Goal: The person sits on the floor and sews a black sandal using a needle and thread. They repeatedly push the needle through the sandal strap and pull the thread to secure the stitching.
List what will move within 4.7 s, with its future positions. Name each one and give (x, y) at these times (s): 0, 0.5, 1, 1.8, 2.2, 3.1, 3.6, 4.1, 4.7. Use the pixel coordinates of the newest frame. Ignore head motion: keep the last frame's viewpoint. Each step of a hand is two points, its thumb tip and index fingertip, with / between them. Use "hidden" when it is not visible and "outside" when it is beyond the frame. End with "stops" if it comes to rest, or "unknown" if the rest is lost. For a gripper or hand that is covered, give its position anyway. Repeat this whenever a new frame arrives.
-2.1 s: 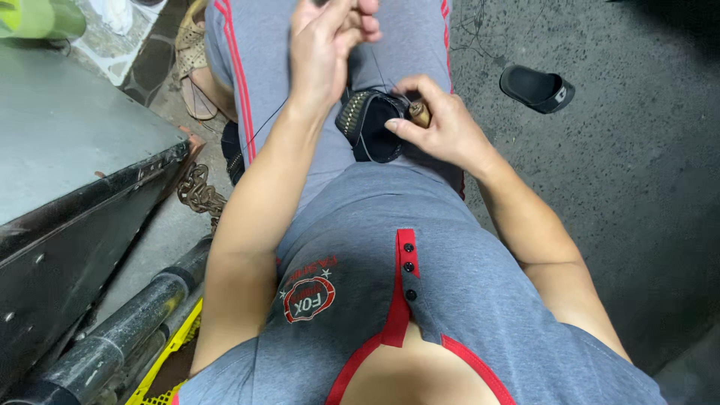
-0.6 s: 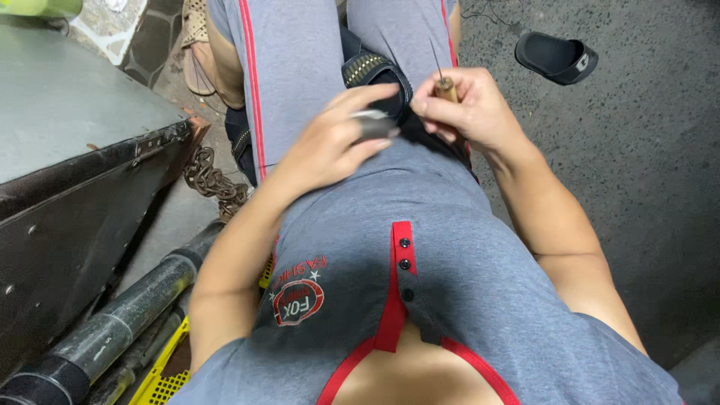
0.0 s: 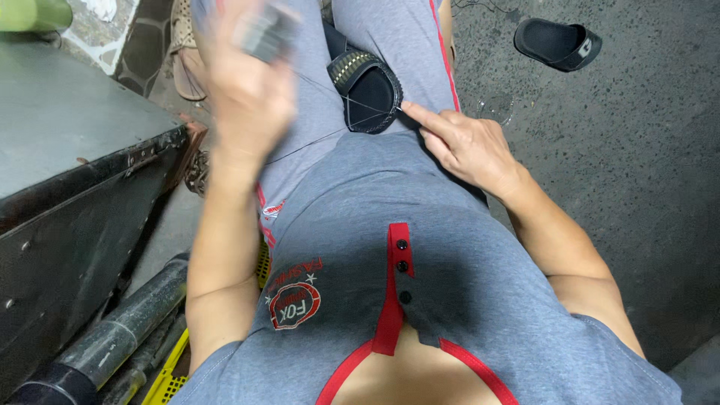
wooden-handled sewing awl: (414, 119) (415, 118) (419, 119) (411, 117) (422, 119) (461, 147) (427, 144) (430, 129) (424, 116)
black sewing thread: (338, 99) (286, 68) (283, 66) (260, 150) (277, 145) (286, 104) stops
left hand: (279, 48)/(281, 38) (387, 133)/(391, 81) (398, 132)/(397, 80) (353, 123)/(346, 131) (375, 114)/(377, 119) (376, 108)/(368, 101) (396, 129)/(387, 133) (370, 117)/(376, 123) (385, 125)/(384, 120)
right hand: (426, 135)/(407, 105) (428, 135)/(406, 105) (430, 133)/(408, 108) (413, 128)/(400, 114) (415, 124)/(400, 115) (447, 158)/(438, 128) (400, 152)/(402, 144) (438, 122)/(420, 111) (404, 119)/(407, 110)

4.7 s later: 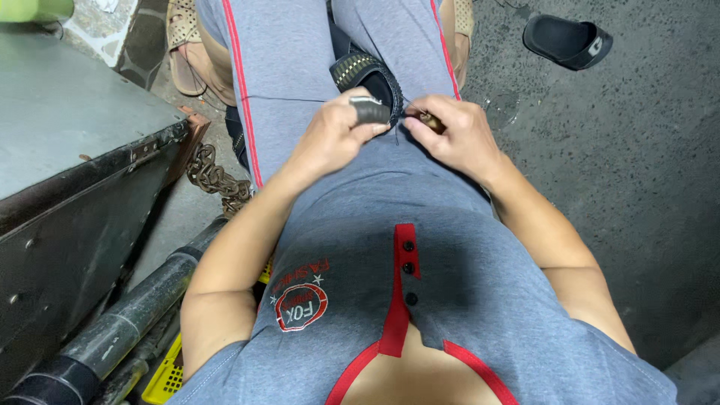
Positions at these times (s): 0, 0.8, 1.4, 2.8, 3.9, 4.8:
wooden-handled sewing awl: (428, 119) (428, 110) (419, 124) (416, 123) (439, 133) (435, 154)
black sewing thread: (287, 100) (381, 71) (293, 64) (281, 65) (291, 95) (290, 109)
left hand: (388, 127)/(388, 122) outside outside/(187, 3) (385, 127)/(370, 124) (398, 117)/(401, 90) (404, 131)/(397, 138)
right hand: (408, 121)/(410, 113) (396, 125)/(406, 131) (430, 140)/(414, 110) (413, 131)/(399, 118) (458, 151)/(422, 124) (414, 152)/(410, 150)

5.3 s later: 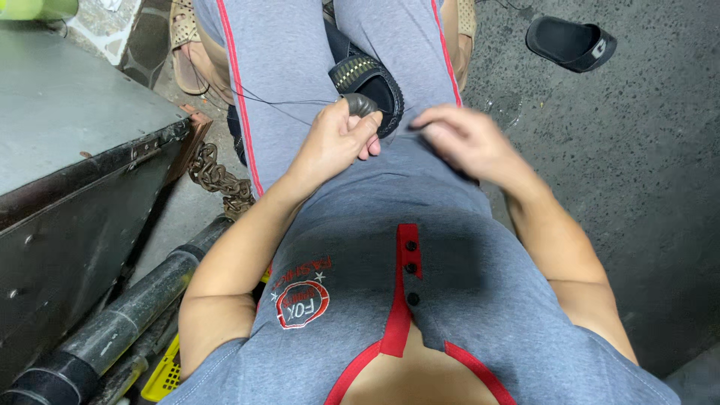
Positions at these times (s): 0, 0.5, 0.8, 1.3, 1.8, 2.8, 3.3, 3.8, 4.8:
wooden-handled sewing awl: (432, 133) (468, 108) (430, 110) (430, 105) (416, 123) (421, 116) (418, 130) (417, 133) (414, 139)
black sewing thread: (287, 102) (291, 101) (265, 100) (275, 77) (318, 87) (282, 67) (277, 85) (283, 88) (290, 84)
left hand: (377, 118)/(382, 123) (361, 123)/(366, 122) (359, 65)/(368, 54) outside/(370, 19) (261, 1)/(269, 30) (394, 135)/(391, 85) (375, 131)/(369, 122) (380, 130)/(380, 121) (384, 136)/(390, 116)
right hand: (427, 127)/(411, 120) (433, 114)/(439, 85) (401, 122)/(411, 126) (398, 123)/(407, 124) (429, 137)/(413, 108) (430, 126)/(406, 106) (415, 142)/(400, 128) (415, 138)/(400, 130) (431, 149)/(397, 129)

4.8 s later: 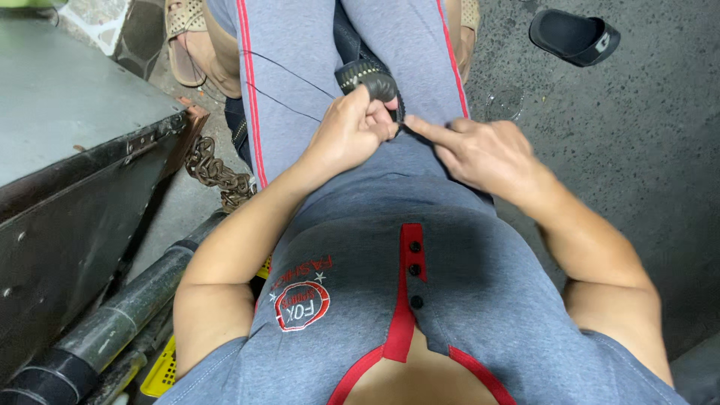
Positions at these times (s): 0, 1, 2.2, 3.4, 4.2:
wooden-handled sewing awl: (421, 134) (432, 149) (453, 110) (459, 114) (425, 123)
black sewing thread: (292, 75) (292, 96) (262, 91) (298, 94) (285, 87)
left hand: (390, 131)/(395, 110) (392, 136)/(385, 138) (371, 96)/(373, 93) (186, 0)/(210, 10) (399, 141)/(392, 90)
right hand: (437, 144)/(403, 124) (413, 160)/(407, 132) (421, 123)/(427, 126) (461, 125)/(456, 87) (439, 136)/(411, 110)

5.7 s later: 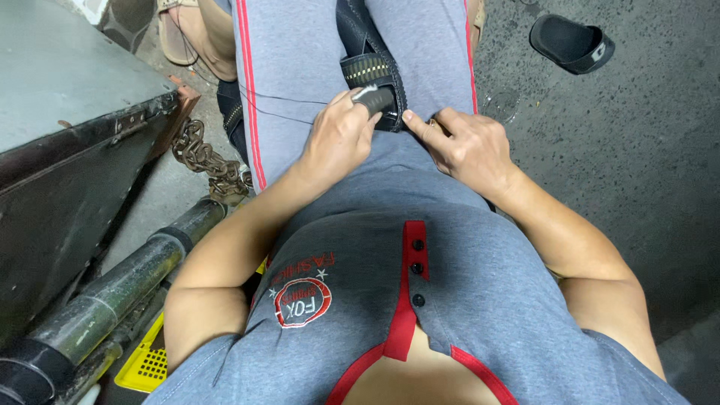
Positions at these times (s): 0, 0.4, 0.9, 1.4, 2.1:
black sewing thread: (287, 100) (269, 98) (289, 100) (293, 98) (288, 109)
left hand: (386, 108)/(382, 112) (327, 105)/(337, 99) (379, 141)/(363, 141) (400, 122)/(401, 116) (402, 142)/(404, 129)

